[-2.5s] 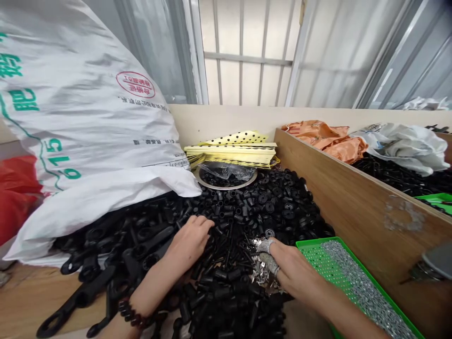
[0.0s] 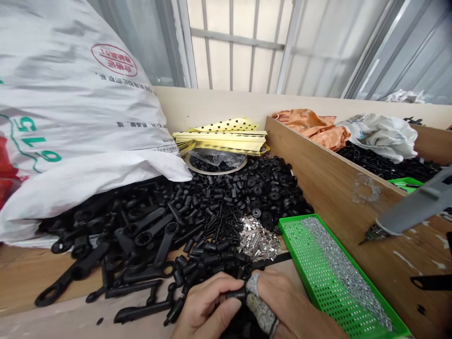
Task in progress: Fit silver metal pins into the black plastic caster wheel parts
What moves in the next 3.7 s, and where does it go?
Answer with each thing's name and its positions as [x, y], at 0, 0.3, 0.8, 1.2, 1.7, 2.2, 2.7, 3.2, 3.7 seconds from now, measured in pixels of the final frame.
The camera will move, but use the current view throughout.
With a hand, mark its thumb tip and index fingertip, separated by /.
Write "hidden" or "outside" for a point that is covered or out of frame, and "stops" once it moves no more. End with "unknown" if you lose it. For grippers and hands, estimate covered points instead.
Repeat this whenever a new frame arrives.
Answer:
black plastic caster sleeve: [237, 295] [237, 297] [243, 300] [243, 300] [244, 301] [247, 303] [240, 296] [242, 302] [242, 304]
left hand: [239, 300]/[248, 293] [237, 302]/[246, 290] [240, 306]/[252, 293] [241, 311]/[251, 299] [242, 300]/[254, 299] [239, 314]/[253, 300] [239, 304]/[248, 287] [240, 306]/[248, 300] [242, 310]/[245, 304]
right hand: [263, 309]/[250, 308] [260, 312]/[250, 314] [263, 314]/[253, 311] [259, 303]/[247, 306] [260, 321]/[255, 322] [261, 310]/[249, 304] [261, 305]/[247, 294] [264, 310]/[251, 295] [257, 316]/[256, 326]

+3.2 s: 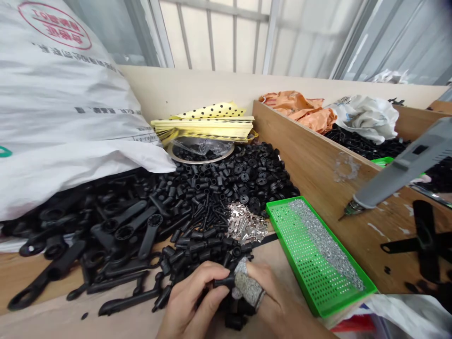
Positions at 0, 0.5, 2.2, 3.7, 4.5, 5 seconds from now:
thin black stem pin: hidden hidden hidden [213, 205] [224, 205] [222, 210]
left hand: [222, 286]/[230, 280] [224, 289]/[228, 284] [220, 282]/[228, 273] [210, 201]/[210, 206] [185, 205]/[190, 204] [168, 214]/[179, 210]
right hand: [247, 286]/[235, 275] [239, 293]/[238, 302] [236, 278]/[238, 291] [228, 215]/[223, 217] [244, 214]/[237, 217] [244, 224]/[237, 225]

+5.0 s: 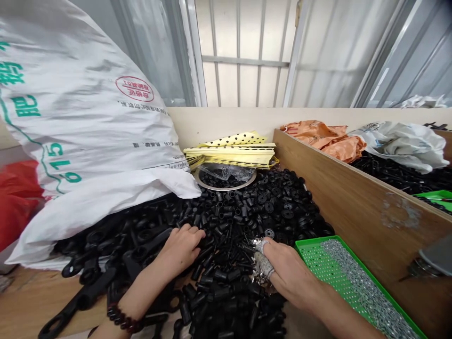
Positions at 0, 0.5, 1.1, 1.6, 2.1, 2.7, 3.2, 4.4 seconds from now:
black plastic caster sleeve: hidden hidden [239, 282] [244, 291] [251, 302] [254, 313] [248, 309] hidden
thin black stem pin: [249, 247] [241, 262] hidden hidden hidden hidden hidden hidden
left hand: [193, 245]/[203, 240] [227, 261]/[236, 256] [243, 285]/[249, 277] [246, 296]/[255, 289] [253, 303]/[257, 303] [255, 317]/[264, 313] [246, 317]/[251, 303] [221, 271]/[227, 270]
right hand: [276, 268]/[267, 269] [270, 281]/[262, 286] [271, 297]/[258, 297] [278, 307]/[266, 314] [273, 326]/[264, 329] [272, 334]/[265, 336] [270, 330]/outside [251, 250]/[243, 247]

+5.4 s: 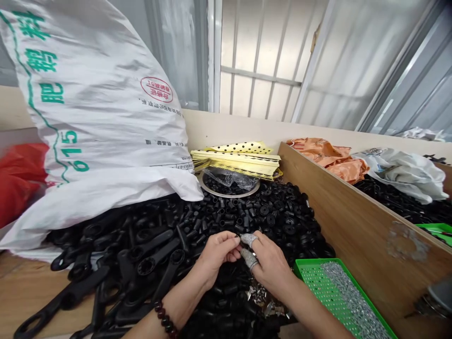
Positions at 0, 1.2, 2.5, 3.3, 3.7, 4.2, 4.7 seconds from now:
black plastic caster sleeve: hidden [219, 236] [249, 287] [247, 301] [243, 299] [233, 281] hidden
thin black stem pin: [239, 242] [242, 252] hidden hidden hidden hidden hidden
left hand: [240, 238]/[242, 246] [219, 230]/[223, 228] [246, 286]/[255, 282] [245, 301]/[251, 295] [241, 298]/[247, 293] [233, 284]/[242, 276] [221, 293]/[228, 290]
right hand: [254, 254]/[246, 254] [264, 271]/[258, 273] [268, 302]/[259, 313] [273, 337]/[257, 328] [261, 314]/[257, 331] [251, 285]/[255, 301] [255, 265]/[251, 267]

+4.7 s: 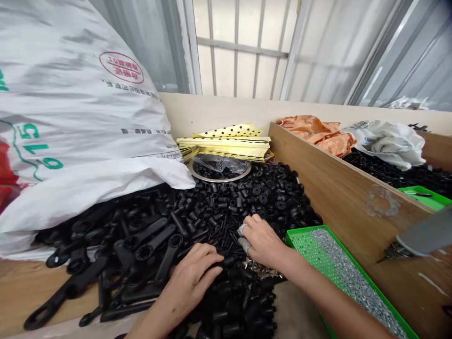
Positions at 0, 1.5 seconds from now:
left hand: [217, 266]/[224, 263] [191, 229]/[197, 228]
right hand: [249, 240]/[245, 242] [263, 247]/[253, 245]

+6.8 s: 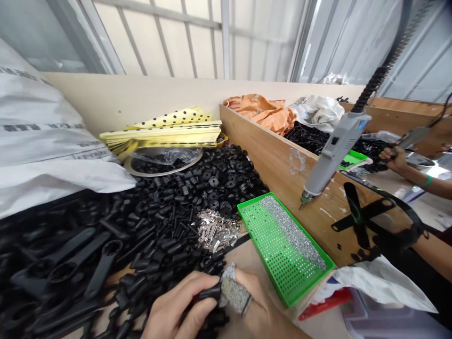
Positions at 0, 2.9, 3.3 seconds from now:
black plastic caster sleeve: [209, 294] [206, 299] [199, 315]
left hand: [212, 296]/[222, 287] [207, 306]/[216, 290] [199, 320]/[210, 307]
right hand: [227, 290]/[222, 292] [219, 291]/[218, 303] [211, 315]/[204, 319]

